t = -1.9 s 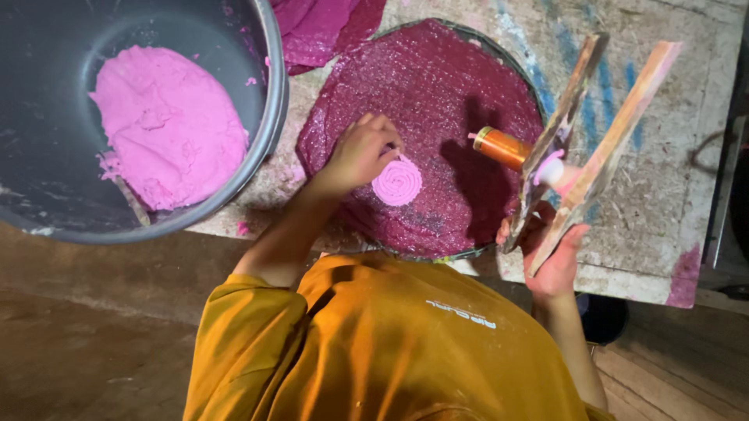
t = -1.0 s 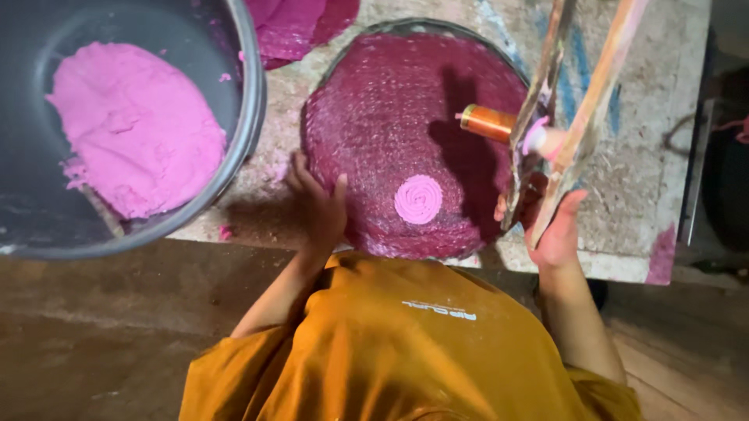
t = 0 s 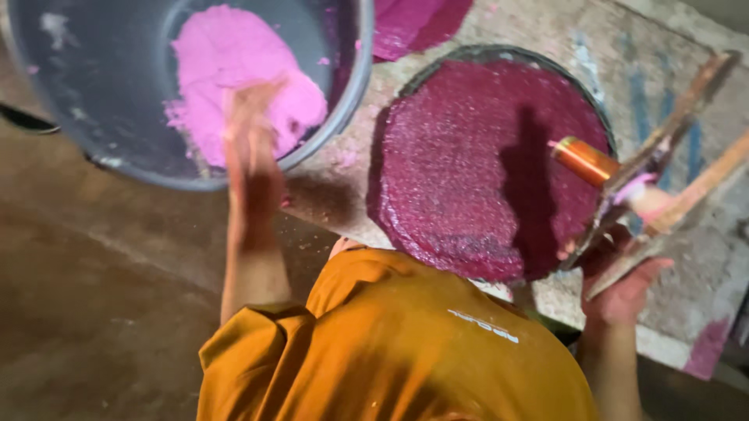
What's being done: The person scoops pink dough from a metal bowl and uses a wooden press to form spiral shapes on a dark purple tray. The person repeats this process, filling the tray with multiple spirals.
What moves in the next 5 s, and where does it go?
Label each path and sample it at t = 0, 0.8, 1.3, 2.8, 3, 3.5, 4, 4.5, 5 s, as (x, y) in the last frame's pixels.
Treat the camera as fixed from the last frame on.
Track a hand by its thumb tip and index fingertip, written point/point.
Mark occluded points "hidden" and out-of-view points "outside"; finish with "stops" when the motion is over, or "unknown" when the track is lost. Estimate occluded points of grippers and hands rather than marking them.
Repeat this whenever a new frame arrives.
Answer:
wooden dough press with orange nozzle: (641, 194) (490, 182) (488, 186) (488, 166) (515, 186) (558, 204) (594, 188) (603, 210) (608, 192)
left hand: (275, 113)/(289, 79) (410, 88)/(429, 110) (393, 84)/(421, 108) (384, 51)/(421, 81) (421, 75)/(453, 105) (484, 190)/(511, 154) (474, 166)/(484, 154) (449, 181)/(457, 176) (259, 120)/(262, 108)
right hand: (673, 267)/(601, 226) (534, 217)/(525, 231) (530, 214)/(523, 237) (529, 200)/(522, 222) (562, 216)/(555, 246) (608, 249)/(581, 250) (632, 240)/(587, 235) (634, 275)/(581, 251) (635, 259)/(581, 238)

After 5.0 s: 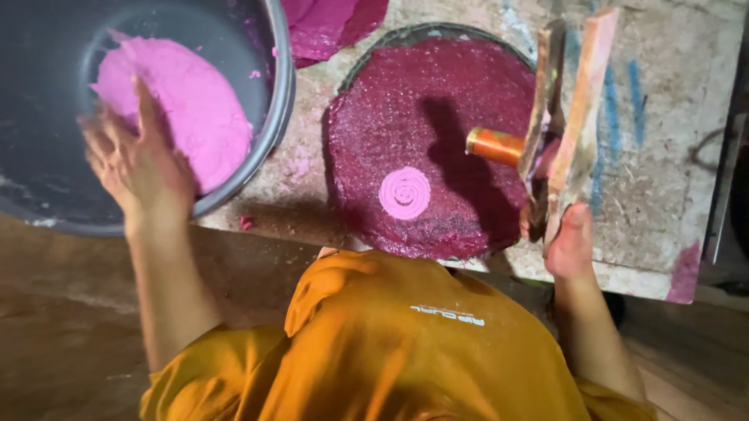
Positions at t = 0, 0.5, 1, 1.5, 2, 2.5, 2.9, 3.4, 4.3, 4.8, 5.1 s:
wooden dough press with orange nozzle: (550, 152) (286, 277) (196, 335) outside outside outside outside (31, 177) (10, 171) outside outside
flat wooden spatula: (146, 189) (146, 189) (146, 189) (156, 185) (166, 181) (176, 178) (156, 133) (76, 184) (58, 183) (42, 175) (92, 145)
left hand: (192, 148)/(192, 135) (292, 261)/(303, 239) (176, 321)/(190, 284) outside outside outside (23, 199)/outside (65, 195)/outside (66, 185)/outside (20, 197)/outside outside
right hand: (585, 212)/(535, 200) (355, 297)/(335, 212) (221, 352)/(240, 319) outside (117, 143)/(118, 131) (196, 187)/(148, 185) (114, 142)/(117, 136) (77, 210)/(20, 198) (31, 198)/(18, 190) (16, 197)/outside (58, 189)/(32, 166)

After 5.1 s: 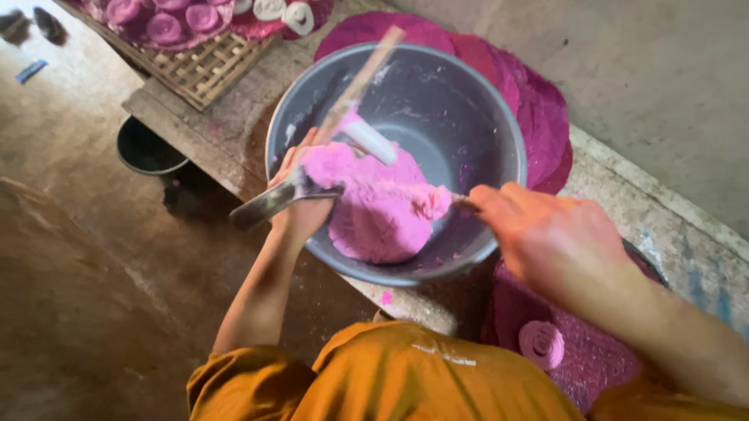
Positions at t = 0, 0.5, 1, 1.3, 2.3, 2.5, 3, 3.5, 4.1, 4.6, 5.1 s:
wooden dough press with orange nozzle: (325, 158) (321, 131) (283, 92) (356, 133) (648, 332) (665, 338) (533, 213) (389, 161) (397, 168) (733, 324) (652, 336)
round tray with dark purple mesh liner: (585, 327) (585, 327) (585, 327) (585, 327) (585, 327) (585, 327) (585, 327) (585, 327) (585, 327) (577, 301) (587, 307)
flat wooden spatula: (451, 200) (431, 198) (386, 203) (372, 208) (317, 224) stops
left hand: (349, 175)/(346, 150) (350, 148)/(339, 132) (302, 125)/(264, 90) (363, 187)/(367, 170) (608, 340)/(618, 317) (618, 323)/(631, 302) (489, 202)/(487, 135) (329, 114)/(303, 108) (326, 110)/(333, 94) (499, 266)/(498, 228) (513, 291)/(491, 249)
right hand: (478, 223)/(474, 204) (443, 209)/(431, 187) (406, 216)/(395, 198) (449, 193)/(442, 143) (700, 416)/outside outside/(687, 344) (561, 297)/(521, 252) (425, 203)/(428, 209) (433, 215)/(424, 219) outside/(669, 322) (729, 413)/(621, 363)

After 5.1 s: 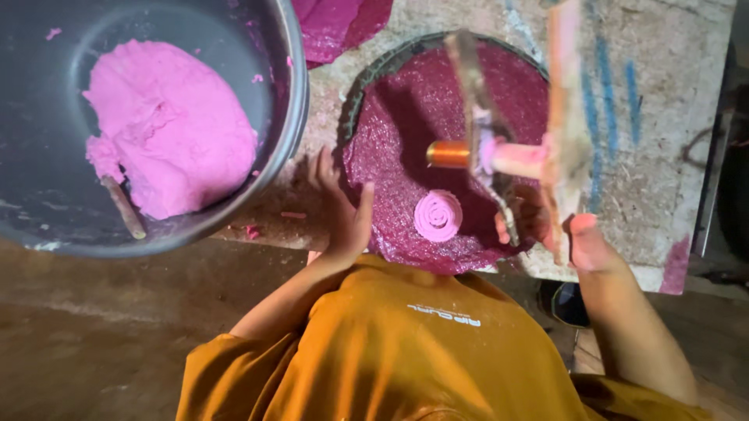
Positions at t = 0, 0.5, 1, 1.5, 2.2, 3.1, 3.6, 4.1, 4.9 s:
wooden dough press with orange nozzle: (521, 158) (476, 193) (447, 181) (453, 185) (473, 164) (499, 152) (538, 135) (566, 170) (575, 181)
pink dough spiral: hidden hidden hidden (396, 187) (396, 187) (396, 187) (408, 188) (429, 190) (460, 208)
left hand: (370, 178)/(321, 144) (378, 151)/(426, 91) (342, 101)/(373, 95) (337, 91)/(366, 94) (367, 65)/(400, 63) (412, 106)/(436, 108) (434, 149)/(438, 135) (390, 164)/(398, 152) (366, 178)/(377, 161)
right hand: (596, 221)/(504, 195) (541, 227)/(503, 236) (508, 212)/(484, 228) (513, 211)/(485, 241) (534, 196)/(508, 227) (567, 197)/(518, 204) (589, 189)/(535, 184) (612, 233)/(538, 186) (613, 244)/(538, 201)

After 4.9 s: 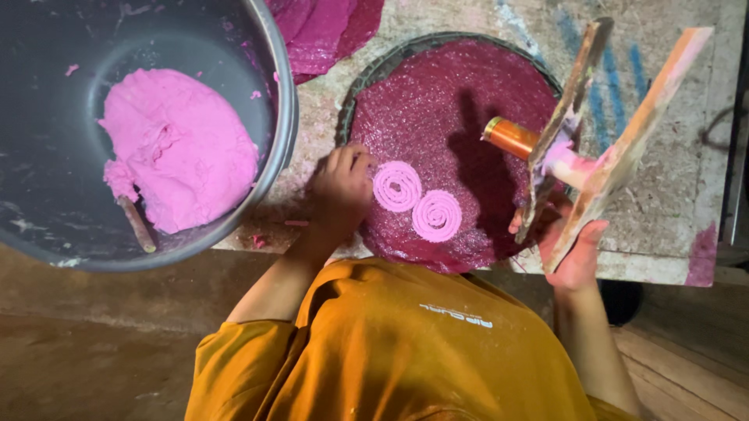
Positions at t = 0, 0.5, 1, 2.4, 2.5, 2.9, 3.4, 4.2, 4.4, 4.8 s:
wooden dough press with orange nozzle: (570, 166) (573, 169) (563, 156) (457, 156) (459, 143) (468, 160) (523, 107) (437, 152) (439, 150) (444, 156)
left hand: (362, 176)/(371, 160) (366, 179)/(379, 161) (366, 156)/(364, 134) (341, 79)/(369, 86) (343, 58)/(376, 68) (360, 108)/(392, 114) (401, 179)/(402, 159) (329, 83)/(352, 99) (323, 81)/(348, 98) (315, 80)/(346, 99)
right hand: (610, 228)/(536, 189) (611, 232)/(537, 191) (606, 219)/(533, 187) (509, 180)/(503, 204) (509, 171)/(503, 192) (520, 187)/(501, 207) (559, 143)/(528, 137) (484, 175)/(487, 199) (480, 173)/(479, 184) (494, 174)/(492, 182)

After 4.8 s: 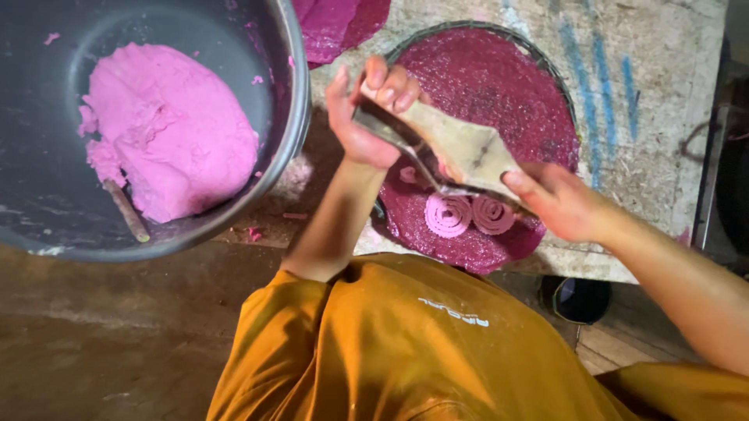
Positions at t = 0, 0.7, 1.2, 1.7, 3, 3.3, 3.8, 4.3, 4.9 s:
wooden dough press with orange nozzle: (460, 156) (447, 136) (468, 130) (488, 130) (466, 48) (519, 92) (550, 155) (574, 165) (602, 168)
pink dough spiral: (410, 175) (410, 175) (410, 175) (410, 175) (416, 178) (418, 177) (421, 178) (422, 176) (429, 179)
left hand: (335, 67)/(367, 90) (321, 36)/(364, 61) (340, 31)/(383, 53) (365, 29)/(405, 53) (383, 93)/(386, 75) (368, 163)/(374, 153) (413, 213)/(416, 195) (423, 211)/(423, 191) (234, 135)/(248, 89)
right hand: (507, 176)/(499, 185) (492, 163)/(483, 171) (508, 152)/(498, 159) (533, 152)/(522, 176) (517, 96)/(481, 97) (571, 147)/(512, 135) (581, 215)/(529, 185) (601, 227)/(548, 192) (621, 231)/(566, 206)

